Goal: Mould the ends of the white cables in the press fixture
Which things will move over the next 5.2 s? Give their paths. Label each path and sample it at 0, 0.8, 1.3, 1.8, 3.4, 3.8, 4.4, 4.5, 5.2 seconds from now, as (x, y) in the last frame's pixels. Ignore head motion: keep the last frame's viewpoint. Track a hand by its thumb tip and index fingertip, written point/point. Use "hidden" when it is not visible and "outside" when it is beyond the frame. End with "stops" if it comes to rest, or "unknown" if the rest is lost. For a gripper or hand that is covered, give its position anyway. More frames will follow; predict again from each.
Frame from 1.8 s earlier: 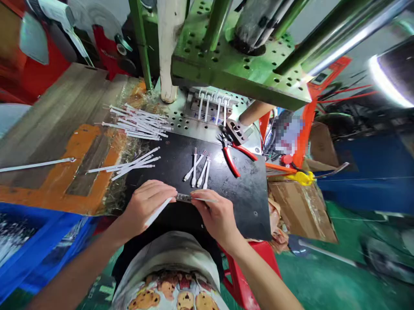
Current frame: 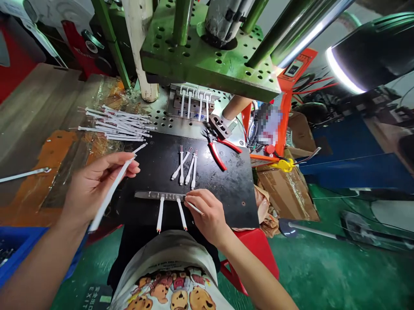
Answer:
slotted metal fixture bar: (195, 93) (195, 93) (197, 97) (199, 102) (178, 206) stops
white plastic moulding runner: (195, 90) (195, 90) (197, 95) (199, 101) (180, 204) stops
short white cable: (160, 214) (160, 216) (163, 207) (163, 207) (188, 108) (192, 108) (190, 106) (192, 107) (193, 108)
short white cable: (182, 214) (181, 217) (180, 211) (180, 211) (199, 110) (203, 109) stops
short white cable: (112, 192) (153, 215) (159, 204) (159, 204) (183, 107) (187, 106) (184, 105) (186, 106) (187, 107)
short white cable: (195, 208) (192, 214) (192, 213) (192, 213) (208, 112) (211, 111) stops
short white cable: (182, 105) (182, 105) (180, 107) (178, 108) hidden hidden (164, 221) stops
short white cable: (190, 106) (190, 106) (188, 108) (186, 112) hidden hidden (175, 222) stops
short white cable: (201, 108) (201, 108) (201, 112) (202, 117) hidden hidden (197, 225) stops
short white cable: (208, 109) (208, 109) (209, 114) (211, 119) hidden hidden (208, 224) stops
left hand: (127, 168)/(131, 156) (149, 200)/(157, 199) unknown

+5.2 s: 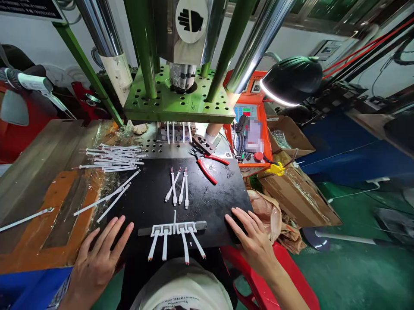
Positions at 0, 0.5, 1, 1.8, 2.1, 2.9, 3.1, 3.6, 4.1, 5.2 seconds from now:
white plastic moulding runner: (174, 225) (174, 225) (174, 225) (178, 189) (283, 206) hidden hidden hidden hidden hidden
short white cable: (153, 245) (153, 245) (153, 245) (157, 243) (158, 239) (168, 242) (157, 221) hidden hidden hidden
short white cable: (165, 245) (165, 245) (165, 245) (166, 241) (166, 239) (173, 241) (164, 222) hidden hidden hidden
short white cable: (185, 245) (185, 245) (185, 245) (187, 236) (188, 237) (188, 240) (198, 213) hidden hidden hidden
short white cable: (197, 243) (197, 243) (197, 243) (199, 234) (199, 233) (191, 243) (207, 208) hidden hidden hidden
short white cable: hidden hidden hidden hidden hidden hidden hidden hidden (119, 186) (168, 243)
left hand: (112, 246)/(133, 224) (111, 247)/(134, 224) (137, 251)/(139, 224) (150, 229)/(153, 224) (150, 232)/(154, 221) (160, 234)/(174, 229) (167, 222)/(170, 227) (137, 188)/(134, 187) (122, 193)/(123, 195) (165, 231)/(171, 227)
right hand: (245, 236)/(225, 215) (241, 234)/(225, 214) (219, 243)/(216, 220) (189, 170)/(182, 169) (283, 203)/(282, 201) (194, 242)/(182, 236) (199, 209)/(197, 215) (168, 173)/(168, 176) (128, 178)/(133, 178) (185, 230)/(179, 228)

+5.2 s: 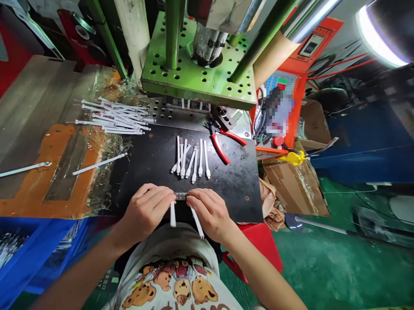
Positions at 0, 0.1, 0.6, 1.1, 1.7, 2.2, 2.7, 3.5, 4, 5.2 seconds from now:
slotted metal fixture bar: (181, 196) (181, 196) (178, 197) (178, 197) (178, 195) (177, 195) (178, 195) (172, 200) (172, 200) (178, 135)
short white cable: hidden hidden hidden (189, 96) (189, 96) (189, 96) (189, 96) (187, 99) hidden (179, 216)
short white cable: hidden hidden hidden (202, 96) (202, 96) (202, 96) (202, 96) (199, 101) hidden (197, 215)
short white cable: hidden hidden hidden (183, 95) (183, 95) (183, 95) (183, 95) (181, 98) hidden (168, 216)
short white cable: hidden hidden hidden (210, 98) (210, 98) (210, 98) (210, 98) (205, 105) hidden (208, 214)
short white cable: (173, 214) (178, 210) (180, 211) (180, 211) (176, 204) (173, 209) (172, 208) (166, 215) (166, 215) (165, 153)
short white cable: (197, 221) (197, 218) (196, 216) (196, 216) (193, 210) (189, 216) (188, 216) (181, 217) (181, 217) (187, 162)
short white cable: (100, 164) (100, 164) (94, 164) (115, 186) (132, 190) (127, 205) (157, 218) (152, 212) (152, 212) (150, 153)
short white cable: hidden hidden hidden (144, 146) (203, 210) (200, 213) (199, 214) (193, 218) (193, 218) (200, 161)
left hand: (170, 202)/(176, 199) (172, 202)/(177, 200) (124, 159)/(121, 160) (118, 164)/(124, 154) (158, 193)/(160, 190) (157, 195)/(163, 195) (160, 201)/(169, 198) (186, 69)/(191, 67) unknown
right hand: (191, 204)/(185, 201) (191, 204)/(185, 202) (140, 132)/(141, 136) (162, 152)/(162, 156) (202, 202)/(193, 201) stops

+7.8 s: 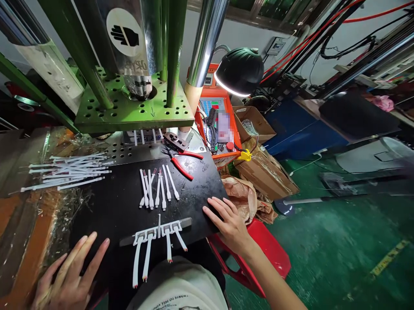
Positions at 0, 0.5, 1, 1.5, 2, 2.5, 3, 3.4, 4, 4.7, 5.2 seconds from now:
white plastic moulding runner: (159, 227) (159, 227) (157, 225) (148, 182) (245, 201) hidden hidden hidden hidden hidden hidden
short white cable: (147, 259) (147, 259) (148, 257) (148, 252) (151, 252) (142, 239) (143, 184) hidden hidden hidden hidden
short white cable: (169, 247) (169, 247) (171, 244) (173, 241) (174, 236) (168, 220) (164, 182) (170, 181) stops
short white cable: (136, 263) (136, 263) (138, 262) (138, 260) (145, 256) (137, 243) (139, 185) hidden hidden hidden hidden
short white cable: (181, 239) (181, 239) (182, 236) (183, 232) (183, 227) (177, 219) (167, 176) (169, 177) (168, 176) (192, 171) (195, 168)
right hand: (219, 222)/(203, 209) (217, 223)/(203, 209) (175, 226)/(170, 226) (161, 160)/(152, 162) (259, 193)/(260, 188) (174, 217)/(166, 220) (162, 182)/(164, 187) (168, 204)/(167, 195) (172, 193)/(168, 189) (201, 180)/(206, 177) (202, 178)/(207, 176)

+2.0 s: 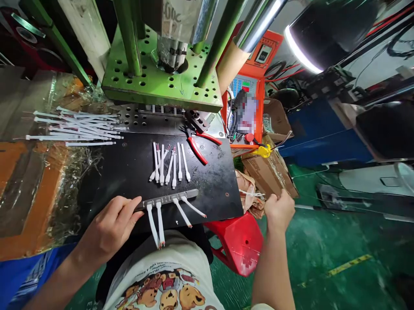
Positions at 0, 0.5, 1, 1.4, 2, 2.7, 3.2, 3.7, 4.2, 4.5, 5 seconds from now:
short white cable: (160, 225) (157, 213) (158, 157) hidden hidden hidden hidden hidden hidden hidden hidden
short white cable: (183, 214) (185, 199) (179, 160) (185, 161) stops
short white cable: (153, 226) (151, 215) (154, 157) hidden hidden hidden hidden hidden hidden hidden hidden
short white cable: (194, 208) (195, 201) (183, 154) (184, 155) (185, 154) (209, 154) (213, 151) (198, 150) (201, 149) (204, 152) (204, 152)
short white cable: hidden hidden hidden hidden hidden hidden hidden hidden hidden (81, 152) (46, 218)
left hand: (138, 210)/(142, 199) (153, 206)/(163, 203) (160, 159)/(152, 160) (145, 166)/(151, 161) (152, 170)/(154, 162) (155, 170)/(153, 162) (165, 175)/(161, 162) (160, 183)/(164, 181) (106, 142)/(106, 146) (89, 151)/(93, 154) (87, 197)/(95, 185)
right hand: (271, 190)/(272, 185) (192, 197)/(182, 199) (178, 159)/(179, 164) (179, 182)/(179, 173) (187, 172)/(182, 167) (220, 165)/(224, 163) (222, 163)/(225, 162) (205, 162)/(208, 157) (205, 166)/(203, 164) (135, 147)/(135, 149) (132, 146)/(133, 150)

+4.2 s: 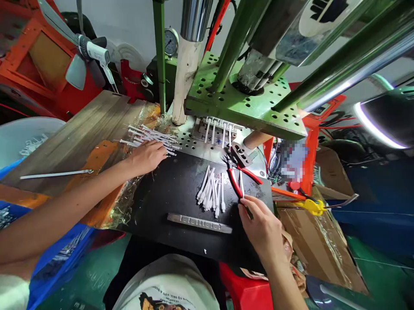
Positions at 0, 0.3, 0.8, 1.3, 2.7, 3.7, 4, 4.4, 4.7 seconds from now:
short white cable: hidden (157, 161) (133, 204) (190, 234) (200, 244) (189, 243) (188, 248) (186, 245) (186, 245)
short white cable: hidden hidden (168, 159) (221, 232) (214, 241) (206, 241) (206, 245) stops
short white cable: hidden hidden hidden hidden (133, 151) (172, 238) (174, 243) (175, 240) (175, 240)
short white cable: hidden hidden hidden hidden (199, 168) (220, 247) (220, 251) stops
left hand: (165, 155)/(162, 158) (158, 161)/(158, 163) (153, 197)/(158, 189) (193, 226)/(198, 226) (148, 131)/(144, 124) (187, 222)/(192, 222) (186, 222)/(192, 224) (206, 122)/(213, 118) (215, 120)/(217, 115)
right hand: (245, 203)/(243, 200) (186, 166)/(185, 167) (184, 165)/(182, 167) (214, 232)/(208, 230) (221, 174)/(216, 178) (220, 234)/(217, 229) (227, 227)/(224, 215) (239, 124)/(233, 122) (238, 125)/(237, 120)

